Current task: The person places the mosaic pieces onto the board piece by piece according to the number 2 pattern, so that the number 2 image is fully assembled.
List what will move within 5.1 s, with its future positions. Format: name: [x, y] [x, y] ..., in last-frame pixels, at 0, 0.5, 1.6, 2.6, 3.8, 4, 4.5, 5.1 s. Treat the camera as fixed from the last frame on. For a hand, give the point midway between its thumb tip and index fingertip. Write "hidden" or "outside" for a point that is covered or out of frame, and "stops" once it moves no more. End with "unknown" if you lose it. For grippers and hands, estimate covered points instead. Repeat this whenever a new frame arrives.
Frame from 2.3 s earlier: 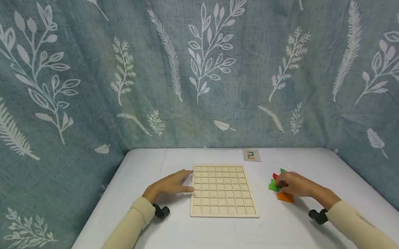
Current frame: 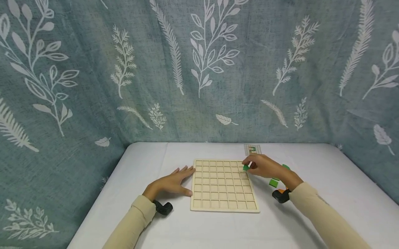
dark green quarter-circle tile: [246, 168] [233, 166] [227, 168] stops
right hand: [248, 167] [235, 166] [229, 167] [231, 167] [264, 168] [269, 172] [276, 175] [277, 176]

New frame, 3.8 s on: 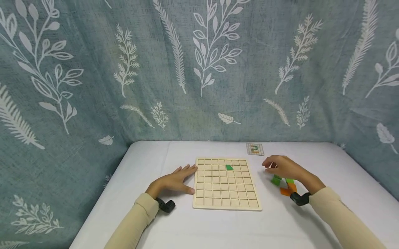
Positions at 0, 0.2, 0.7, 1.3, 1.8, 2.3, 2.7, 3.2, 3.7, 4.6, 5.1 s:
light green square tile: hidden hidden [276, 174] [277, 175] [276, 174] [263, 170] [246, 167] [235, 165] [226, 163] [222, 165] [222, 167]
right hand: [266, 167] [271, 171] [278, 174] [279, 175] [277, 174] [264, 169] [248, 166] [237, 165] [229, 163] [225, 165] [225, 166]

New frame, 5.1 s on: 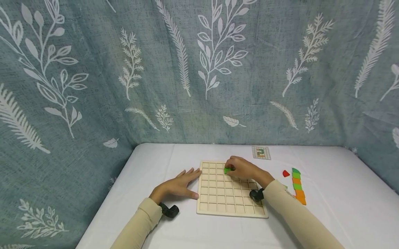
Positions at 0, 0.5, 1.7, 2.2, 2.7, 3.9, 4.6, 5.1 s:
orange square tile: [292, 198] [292, 198] [292, 198] [292, 198] [292, 198] [289, 196] [261, 176] [239, 170]
right hand: [230, 170] [229, 171] [243, 165] [271, 175] [284, 183] [289, 195] [261, 176] [239, 169]

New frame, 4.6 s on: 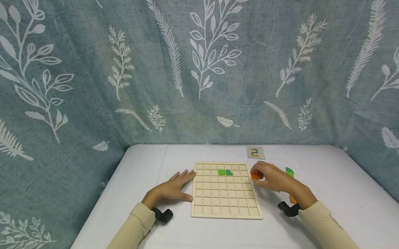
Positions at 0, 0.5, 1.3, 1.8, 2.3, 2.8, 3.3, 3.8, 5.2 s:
orange square tile: [255, 176] [233, 170] [219, 167] [215, 168] [214, 170] stops
right hand: [255, 177] [234, 170] [220, 168] [216, 169] [215, 170] [215, 171] [215, 172] [215, 170] [279, 182]

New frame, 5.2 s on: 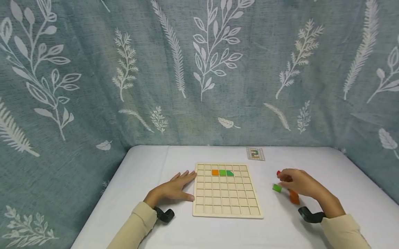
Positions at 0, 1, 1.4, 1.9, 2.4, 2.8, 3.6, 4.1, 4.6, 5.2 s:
light green square tile: [277, 187] [276, 187] [272, 185] [259, 181] [246, 179] [238, 177] [230, 177] stops
right hand: [279, 182] [277, 187] [271, 185] [259, 180] [249, 177] [240, 176] [232, 176] stops

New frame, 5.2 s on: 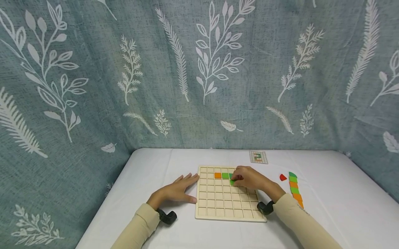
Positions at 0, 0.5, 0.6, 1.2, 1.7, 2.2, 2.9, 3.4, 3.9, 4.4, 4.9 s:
dark green quarter-circle tile: [292, 174] [292, 174] [292, 174] [292, 174] [292, 174] [292, 175] [291, 174] [293, 171] [281, 173] [262, 177] [241, 181]
right hand: [236, 181] [245, 176] [250, 175] [285, 171] [292, 172] [292, 174] [291, 174] [291, 173] [280, 173] [262, 176] [243, 181]

